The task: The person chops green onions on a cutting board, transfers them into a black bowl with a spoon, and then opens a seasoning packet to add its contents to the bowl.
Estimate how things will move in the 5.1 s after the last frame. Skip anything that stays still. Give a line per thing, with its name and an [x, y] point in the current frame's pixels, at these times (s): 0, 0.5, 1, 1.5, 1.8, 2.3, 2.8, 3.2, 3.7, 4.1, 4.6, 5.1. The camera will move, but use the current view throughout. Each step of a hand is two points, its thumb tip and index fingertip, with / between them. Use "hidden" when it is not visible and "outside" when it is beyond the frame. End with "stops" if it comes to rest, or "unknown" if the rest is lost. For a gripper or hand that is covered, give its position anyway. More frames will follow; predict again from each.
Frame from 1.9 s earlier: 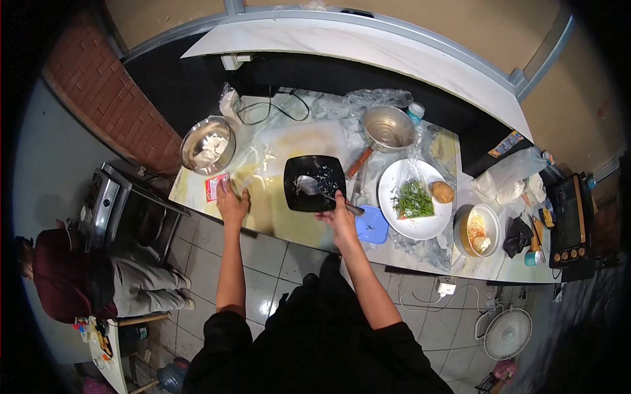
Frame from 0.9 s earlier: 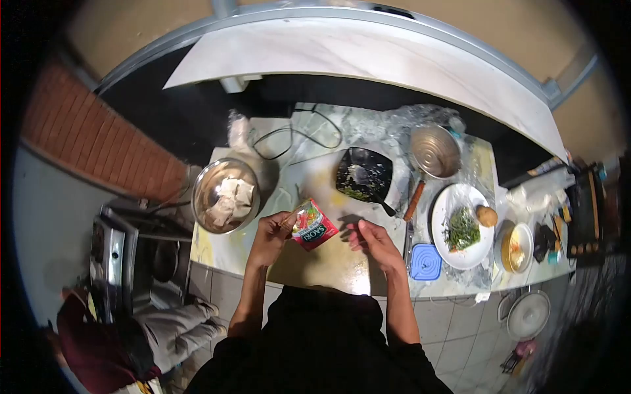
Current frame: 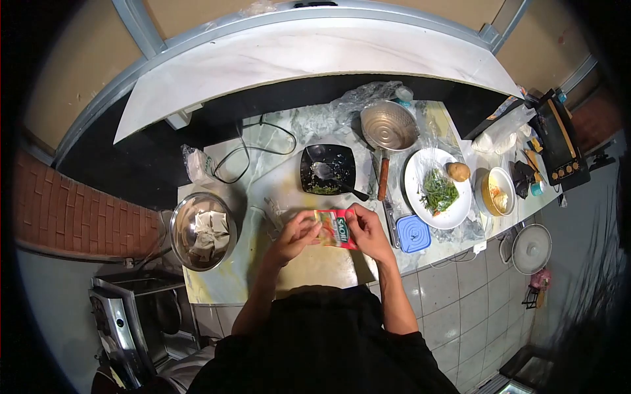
red seasoning packet: [334, 229] [345, 235] [360, 246] [367, 243] [373, 243] [370, 240] [370, 239] [372, 246] [372, 252] [371, 242] [368, 228] [383, 219]
long steel kitchen knife: [390, 221] [390, 221] [390, 221] [390, 221] [390, 221] [390, 221] [390, 221] [390, 221] [390, 221] [392, 203] [391, 201] [407, 218]
left hand: [317, 226]/[322, 219] [342, 239]/[345, 221] [355, 241]/[354, 237] [362, 233]/[362, 233] [367, 231]/[365, 230] [362, 227]/[364, 224] [364, 227]/[364, 223] [359, 226]/[364, 224] [364, 225]/[367, 226] [364, 235]/[363, 233] [360, 219]/[362, 215] [380, 215]/[381, 209]
right hand: [346, 213]/[348, 226] [354, 242]/[351, 242] [361, 238]/[362, 236] [369, 241]/[373, 243] [378, 233]/[380, 239] [375, 229]/[376, 234] [374, 231]/[375, 234] [369, 236]/[368, 243] [372, 231]/[372, 238] [388, 220]/[389, 225] [387, 226]/[398, 222] [416, 247]/[410, 261]

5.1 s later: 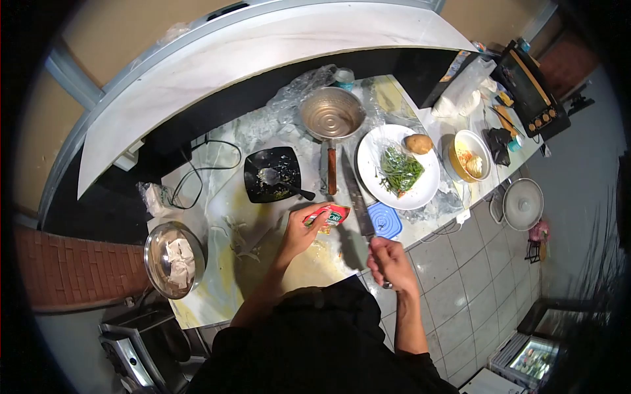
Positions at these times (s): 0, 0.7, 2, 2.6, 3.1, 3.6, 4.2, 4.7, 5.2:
red seasoning packet: [329, 217] [320, 220] [320, 217] [317, 219] [318, 225] [322, 233] [313, 262] [358, 276] [452, 337]
long steel kitchen knife: [360, 210] [336, 217] [333, 216] [328, 211] [349, 215] [345, 197] stops
left hand: [328, 213]/[330, 206] [322, 210]/[323, 208] [321, 211]/[322, 210] [316, 213]/[316, 209] [315, 215]/[312, 214] [320, 224]/[320, 220] [319, 239]/[320, 234] [369, 258]/[369, 253] [464, 326]/[466, 323]
right hand: [374, 240]/[371, 256] [348, 249]/[346, 265] [343, 243]/[338, 262] [340, 237]/[335, 256] [349, 235]/[357, 240] [326, 235]/[329, 227] [322, 249]/[325, 247] [366, 277]/[365, 276] [453, 343]/[453, 342]

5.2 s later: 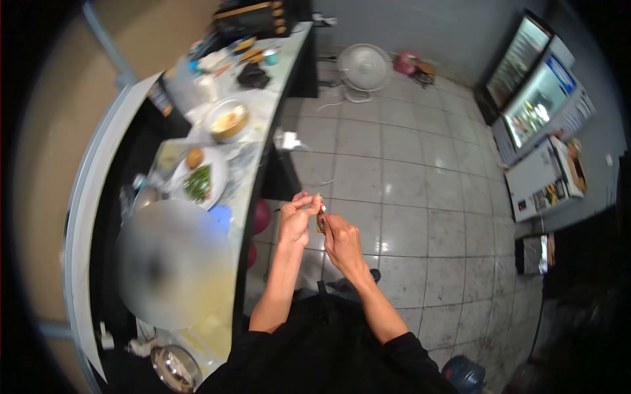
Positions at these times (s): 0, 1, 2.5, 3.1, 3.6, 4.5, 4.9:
red seasoning packet: [321, 220] [402, 220] [563, 333] outside outside stops
left hand: [320, 202]/[320, 197] [397, 204]/[396, 198] [555, 331]/[558, 329] [537, 376]/[534, 376] [527, 386]/[524, 386] [536, 367]/[533, 366] [551, 310]/[548, 312]
right hand: [327, 223]/[326, 222] [404, 212]/[400, 216] [555, 337]/[555, 336] outside outside outside [542, 317]/[541, 316]

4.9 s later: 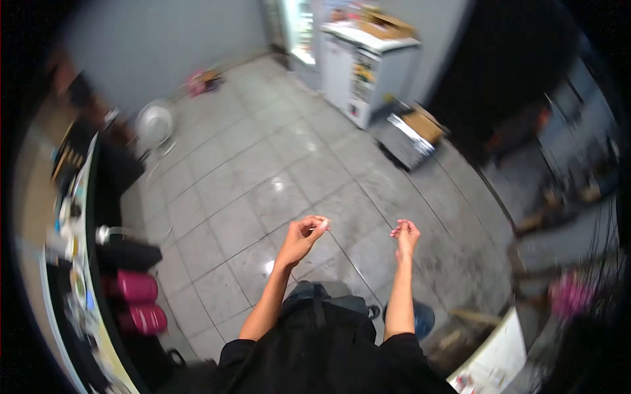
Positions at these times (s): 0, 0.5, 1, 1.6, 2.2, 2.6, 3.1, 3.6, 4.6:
left hand: [326, 225]/[327, 231] [174, 250]/[176, 252] [114, 273]/[116, 271] [92, 317]/[94, 316] [92, 352]/[98, 355] [90, 351]/[98, 352] [95, 352]/[98, 352] [94, 353]/[98, 352] [98, 350]/[97, 352]
right hand: [404, 221]/[398, 221] [193, 195]/[195, 198] [118, 239]/[121, 242] [93, 297]/[95, 299] [84, 331]/[82, 328] [89, 336]/[86, 334] [85, 329]/[83, 331] [85, 332]/[85, 334] [89, 323]/[87, 323]

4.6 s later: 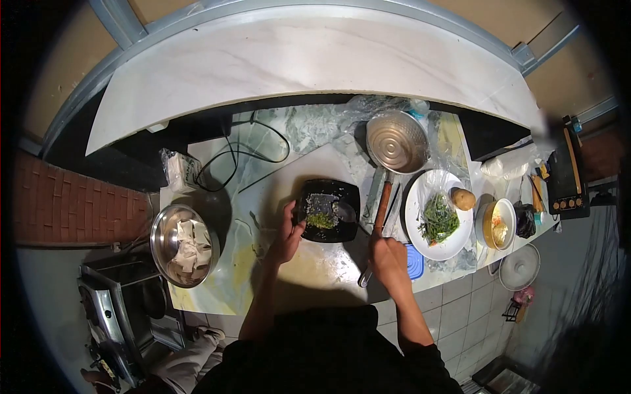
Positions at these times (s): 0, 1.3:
black square bowl: [327, 211] [340, 222]
left hand: [304, 222]/[298, 201] [297, 244]/[328, 222]
right hand: [373, 255]/[374, 241] [385, 256]/[382, 237]

